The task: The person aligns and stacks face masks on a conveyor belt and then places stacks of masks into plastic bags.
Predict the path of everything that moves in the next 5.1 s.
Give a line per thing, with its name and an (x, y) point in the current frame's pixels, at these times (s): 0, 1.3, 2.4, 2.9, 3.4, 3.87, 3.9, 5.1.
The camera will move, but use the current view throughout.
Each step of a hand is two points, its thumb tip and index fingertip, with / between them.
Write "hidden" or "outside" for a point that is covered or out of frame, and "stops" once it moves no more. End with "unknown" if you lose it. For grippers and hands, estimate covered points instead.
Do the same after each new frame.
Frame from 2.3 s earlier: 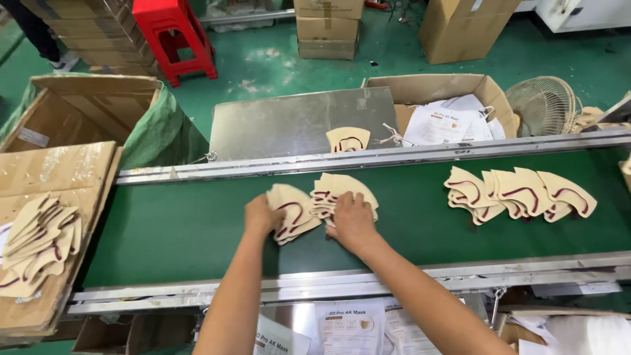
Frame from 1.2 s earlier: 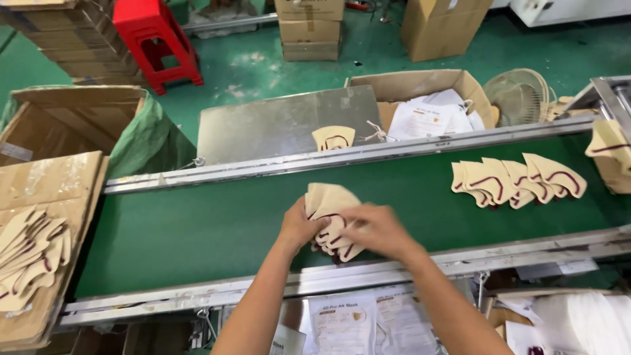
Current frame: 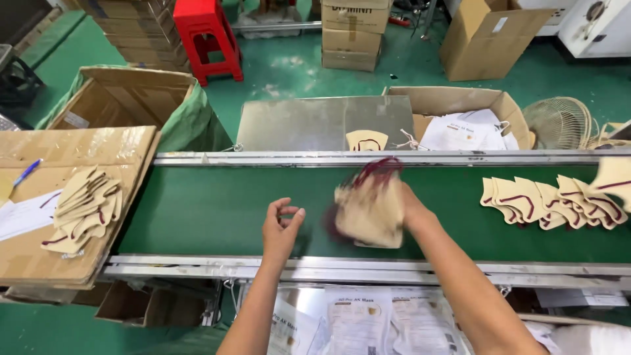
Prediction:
stack of beige face masks: (370, 205) (334, 216) (322, 285) (314, 292) (315, 294) (301, 278) (300, 277) (331, 253)
stack of beige face masks: hidden hidden hidden hidden hidden (359, 271) (366, 263) outside
left hand: (302, 216)/(289, 203) (329, 237)/(324, 192) (322, 262)/(342, 256) (321, 270)/(339, 258) (308, 267)/(323, 257) (286, 279)/(303, 265) (283, 278)/(300, 264) (263, 299)/(258, 303)
right hand: (375, 190)/(367, 192) (323, 236)/(332, 200) (351, 297)/(356, 241) (340, 303)/(345, 249) (342, 291)/(341, 254) (385, 236)/(388, 217) (390, 232)/(393, 213) (341, 246)/(335, 231)

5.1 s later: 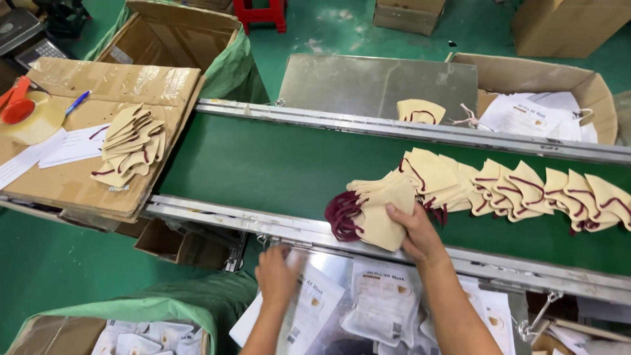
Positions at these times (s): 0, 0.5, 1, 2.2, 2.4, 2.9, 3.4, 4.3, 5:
stack of beige face masks: (375, 212) (395, 267) (371, 289) (399, 282) (407, 309) (413, 289) (407, 303) hidden hidden
white printed plastic bag: (308, 304) (308, 353) outside outside outside outside outside outside (387, 337)
left hand: (297, 246)/(291, 249) (297, 273)/(289, 262) (334, 288)/(335, 280) (383, 347)/(389, 338) (384, 345)/(388, 338) (402, 354)/(413, 348) (391, 342)/(376, 289) (378, 323)/(379, 314) (356, 274)/(352, 279)
right hand: (388, 207)/(382, 191) (400, 263)/(407, 229) (362, 303)/(366, 255) (390, 291)/(387, 261) (398, 319)/(391, 276) (413, 317)/(403, 272) (427, 337)/(409, 306) (410, 334)/(401, 314) (518, 335)/(524, 335)

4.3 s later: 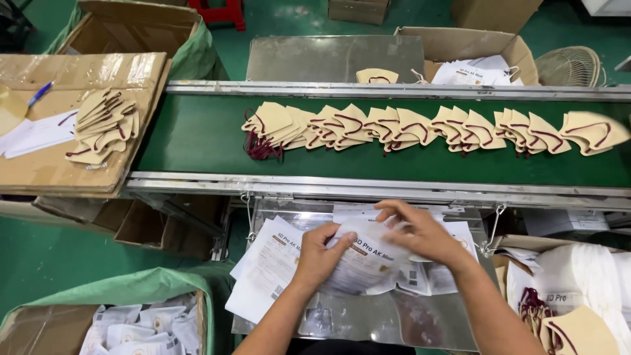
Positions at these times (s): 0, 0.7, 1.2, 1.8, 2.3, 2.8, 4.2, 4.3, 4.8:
stack of beige face masks: (276, 128) (276, 128) (276, 128) (276, 128) (230, 115) (225, 124) (301, 124) (308, 119) (293, 118)
white printed plastic bag: (363, 256) (354, 240) (398, 259) hidden hidden hidden hidden hidden hidden
pile of filled mask packets: (434, 264) (434, 264) (423, 256) hidden hidden hidden hidden hidden hidden
left hand: (353, 236)/(354, 232) (334, 217)/(332, 226) (384, 254)/(358, 234) (76, 279)/(60, 260) (222, 123)/(208, 124) (221, 138)/(217, 130) (298, 124)/(299, 123) (302, 126)/(298, 108) (294, 145)/(283, 110)
right hand: (381, 239)/(373, 230) (473, 245)/(479, 246) (444, 260)/(447, 230) (272, 206)/(276, 181) (264, 146)/(288, 116) (283, 116)/(283, 108) (301, 161)/(301, 133) (318, 144)/(325, 100) (288, 143)/(292, 103)

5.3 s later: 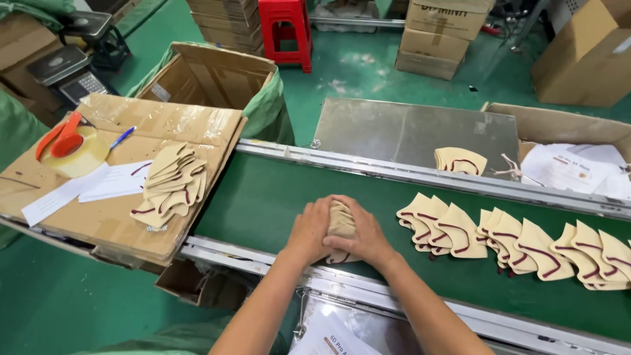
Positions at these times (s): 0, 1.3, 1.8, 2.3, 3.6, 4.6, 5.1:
stack of beige face masks: (340, 225) outside outside outside (430, 347) outside hidden
white printed plastic bag: (333, 339) (333, 339) (333, 339) outside (373, 345) outside outside
left hand: (335, 241)/(330, 193) outside/(408, 336) outside/(413, 342) (340, 349)/(339, 344) outside outside outside
right hand: (324, 241)/(334, 196) outside/(425, 338) outside/(429, 343) outside/(450, 329) (430, 353)/(432, 317) outside outside

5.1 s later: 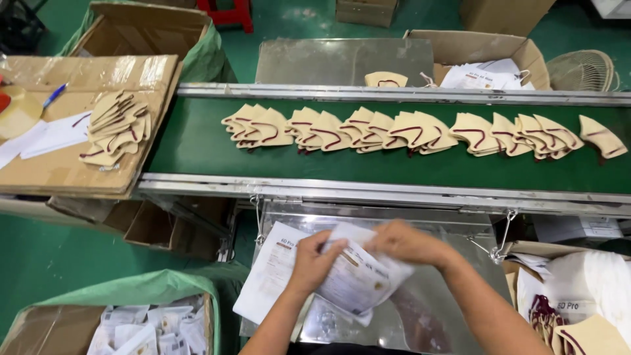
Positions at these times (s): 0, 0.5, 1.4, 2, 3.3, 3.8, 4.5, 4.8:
stack of beige face masks: (338, 130) (338, 130) (286, 116) (315, 104) (345, 127) (350, 252) (359, 236) (379, 227)
white printed plastic bag: (361, 273) (331, 258) (415, 256) stops
white printed plastic bag: (273, 271) (273, 271) (273, 271) (273, 271) (273, 271) (273, 271) (291, 276) (300, 281)
left hand: (345, 244)/(346, 237) (314, 222)/(314, 222) (251, 111)/(219, 105) (315, 130)/(309, 111) (291, 145)/(277, 124) (343, 274)/(340, 218) (310, 240)/(306, 222) (307, 243)/(309, 236)
right hand: (371, 260)/(368, 258) (370, 272)/(376, 271) (329, 115)/(338, 110) (330, 142)/(344, 96) (341, 134)/(340, 132) (345, 244)/(352, 228) (368, 236)/(368, 217) (386, 223)/(390, 199)

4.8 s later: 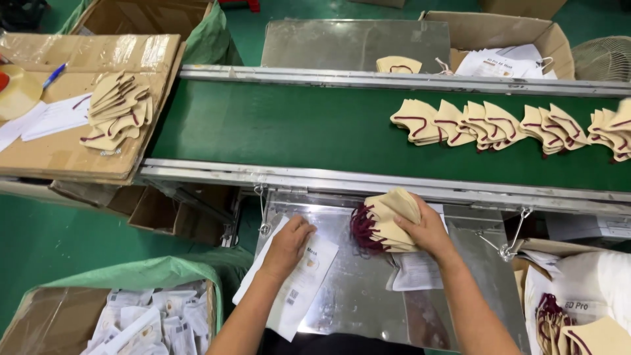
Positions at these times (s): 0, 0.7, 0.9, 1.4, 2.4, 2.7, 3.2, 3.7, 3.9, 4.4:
stack of beige face masks: (387, 223) (369, 233) (384, 223) (388, 232) (376, 241) (387, 247) hidden hidden hidden hidden
white printed plastic bag: (304, 276) (351, 275) (346, 232) (354, 271) (348, 272) (364, 268) (375, 272) (361, 270) (356, 275) (390, 246)
left hand: (312, 235)/(314, 229) (340, 259)/(340, 254) (357, 260)/(352, 247) (364, 266)/(364, 259) (362, 262)/(352, 233) (372, 269)/(363, 237) (384, 277)/(372, 250) (358, 247)/(355, 245) (357, 246)/(355, 246) (380, 227)/(360, 204)
right hand: (394, 218)/(399, 193) (366, 241)/(364, 213) (379, 232)/(383, 210) (382, 228)/(375, 206) (387, 265)/(375, 244) (394, 270)/(383, 255) (392, 266)/(383, 256) (361, 255)/(359, 238) (362, 261)/(362, 250) (476, 139)/(509, 115)

